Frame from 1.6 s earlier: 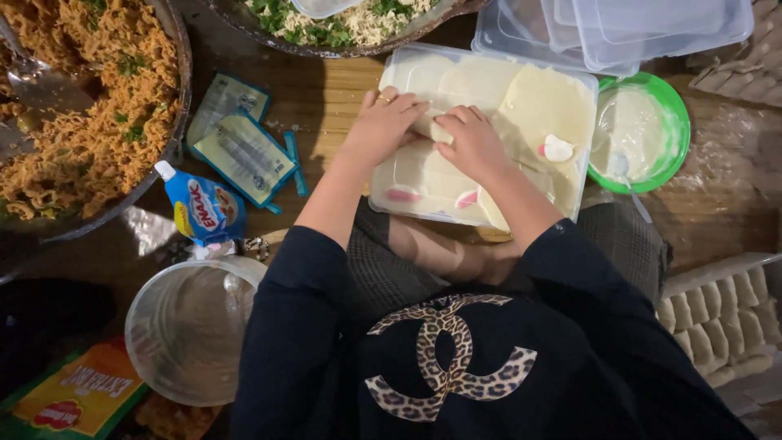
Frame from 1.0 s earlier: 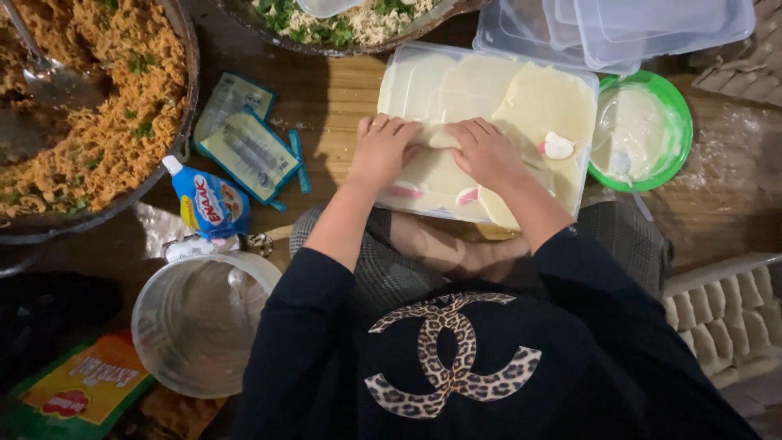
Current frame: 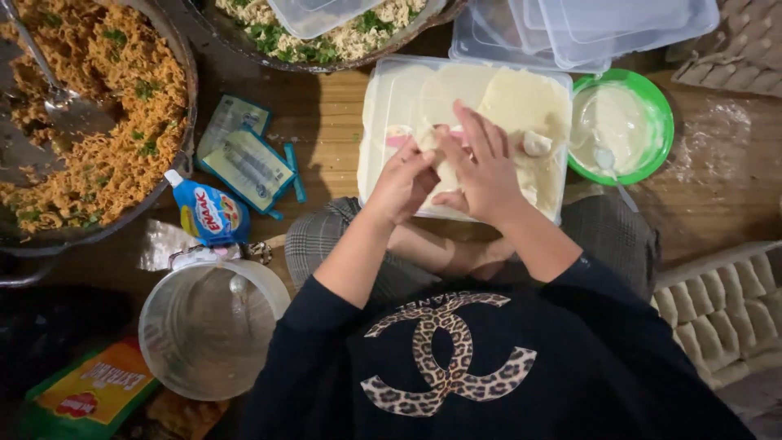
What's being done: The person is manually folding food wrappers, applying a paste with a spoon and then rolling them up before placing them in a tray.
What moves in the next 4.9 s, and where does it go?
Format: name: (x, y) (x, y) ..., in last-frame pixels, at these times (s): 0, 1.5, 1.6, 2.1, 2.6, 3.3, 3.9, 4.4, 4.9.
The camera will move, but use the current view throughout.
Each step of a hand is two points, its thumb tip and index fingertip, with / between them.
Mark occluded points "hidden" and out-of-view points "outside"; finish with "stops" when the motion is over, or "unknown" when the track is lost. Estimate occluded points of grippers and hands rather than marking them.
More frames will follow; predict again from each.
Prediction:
filled wrapper roll: (428, 141) outside outside outside outside outside stops
left hand: (436, 152)/(441, 130) (449, 201)/(438, 193) (428, 201)/(419, 193) (421, 200)/(418, 199) (426, 196)/(421, 192) (517, 161)/(511, 154) (518, 142)/(509, 144) (506, 139)/(499, 138) (481, 162)/(484, 144)
right hand: (428, 205)/(437, 129) (771, 278)/outside outside outside outside (562, 155)/(565, 152) (568, 152)/(573, 149) (564, 121)/(560, 118) (537, 142)/(522, 138)

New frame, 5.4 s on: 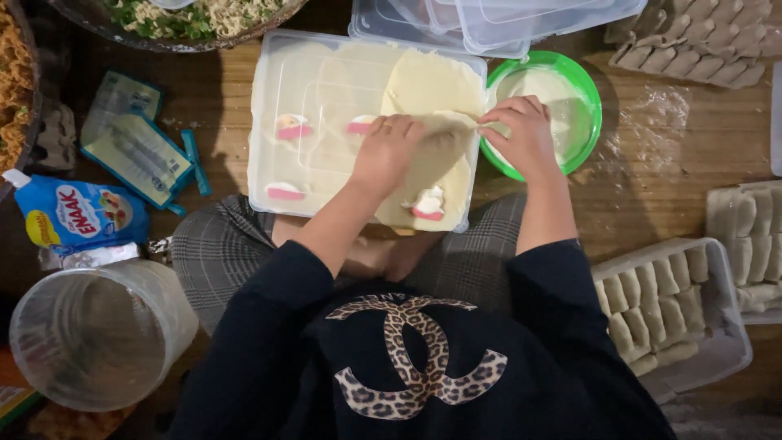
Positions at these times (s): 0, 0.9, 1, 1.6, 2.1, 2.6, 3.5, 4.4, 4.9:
filled wrapper roll: (436, 100) (436, 95) (435, 94) (435, 98) (436, 84) (432, 68) (431, 85) (421, 87) (416, 122)
left hand: (412, 137)/(414, 134) (428, 136)/(424, 114) (433, 144)/(430, 114) (423, 137)/(427, 115) (415, 111)/(419, 91) (409, 76)/(421, 64) (403, 94)/(407, 76) (419, 104)/(426, 89) (355, 92)/(429, 98)
right hand: (481, 134)/(483, 122) (454, 125)/(453, 124) (454, 126)/(451, 123) (448, 131)/(450, 109) (451, 101)/(454, 98) (461, 73)/(448, 63) (458, 87)/(455, 72) (422, 171)/(426, 84) (441, 220)/(440, 126)

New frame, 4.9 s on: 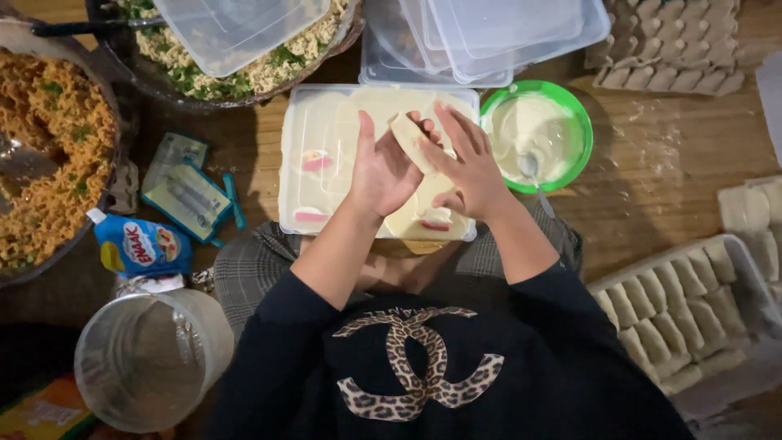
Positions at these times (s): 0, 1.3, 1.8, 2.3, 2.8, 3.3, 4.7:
filled wrapper roll: (413, 142) (747, 400) (687, 369) (723, 368) (757, 294) hidden hidden
filled wrapper roll: (428, 218) (428, 218) (428, 218) (428, 218) (428, 218) (428, 218) (419, 186)
left hand: (359, 117)/(416, 116) (379, 206)/(383, 197) (371, 224)/(379, 221) (378, 229)/(381, 225) (383, 224)/(382, 223) (381, 230)/(380, 223) (390, 231)/(382, 223)
right hand: (434, 209)/(425, 134) (733, 383)/(741, 381) (673, 369)/(684, 374) (708, 369)/(723, 376) (770, 312)/(772, 303) (742, 266)/(744, 268) (406, 233)/(401, 224)

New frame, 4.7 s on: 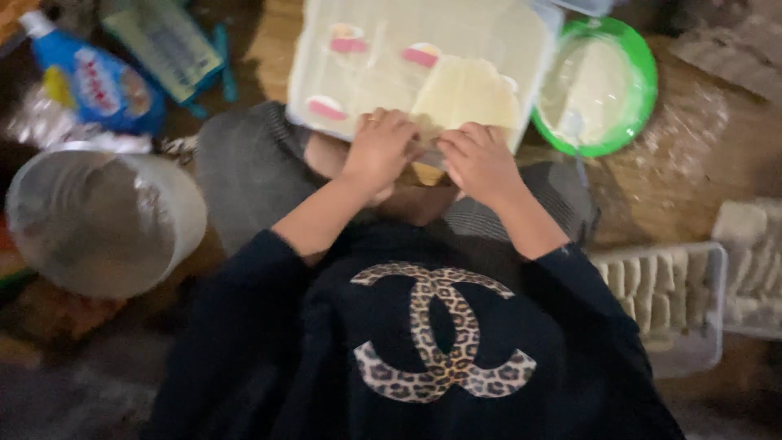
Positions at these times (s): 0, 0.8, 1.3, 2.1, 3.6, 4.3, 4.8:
round clear plastic tub: (106, 222) (106, 222) (92, 233) (122, 266) stops
metal spoon: (147, 214) (147, 214) (137, 207) (62, 137) hidden hidden hidden
left hand: (419, 150)/(414, 138) (386, 151)/(388, 144) (114, 152)/(105, 157) (103, 148)/(53, 140) outside (479, 185)/(490, 156) (437, 141)/(438, 128)
right hand: (442, 158)/(440, 146) (509, 167)/(509, 157) (525, 154)/(528, 141) (527, 137)/(529, 125) (533, 130)/(530, 121) (511, 159)/(514, 157) (484, 157)/(484, 157)

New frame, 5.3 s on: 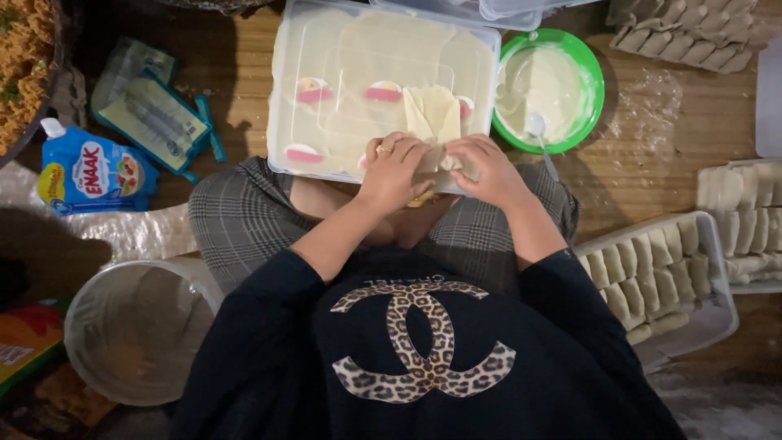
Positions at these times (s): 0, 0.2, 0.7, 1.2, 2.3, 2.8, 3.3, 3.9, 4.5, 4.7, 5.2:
left hand: (429, 183)/(428, 151) (435, 189)/(435, 150) (426, 177)/(426, 158) (427, 163)/(423, 147) (450, 185)/(446, 159) (425, 175)/(424, 153) (422, 159)/(421, 142) (447, 161)/(437, 145) (452, 180)/(444, 152) (453, 180)/(444, 151) (443, 188)/(444, 144)
right hand: (450, 170)/(448, 156) (451, 166)/(453, 137) (441, 176)/(447, 156) (451, 160)/(457, 145) (465, 132)/(457, 122) (449, 173)/(453, 151) (452, 148)/(453, 136) (468, 108)/(472, 109) (460, 93)/(457, 84) (457, 91)/(454, 90) (461, 117)/(452, 109)

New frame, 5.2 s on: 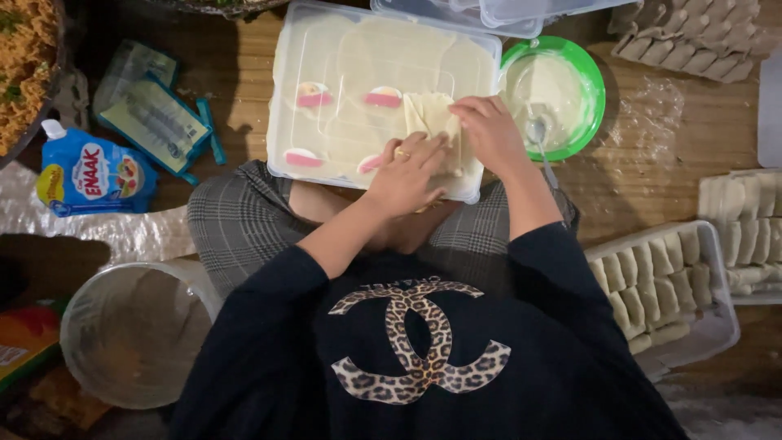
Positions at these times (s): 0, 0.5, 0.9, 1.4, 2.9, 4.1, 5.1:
filled wrapper roll: (431, 127) (432, 128) (434, 134) (435, 129) (445, 95) (651, 243) (609, 357)
left hand: (443, 194)/(445, 150) (444, 198)/(448, 160) (424, 174)/(422, 158) (414, 159)/(417, 140) (435, 118)/(445, 77) (513, 217)/(508, 215) (343, 168)/(344, 160)
right hand: (463, 123)/(454, 115) (453, 126)/(455, 124) (448, 176)/(452, 159) (454, 149)/(452, 135) (453, 90)/(461, 69) (638, 256)/(660, 230) (634, 343)/(638, 342)

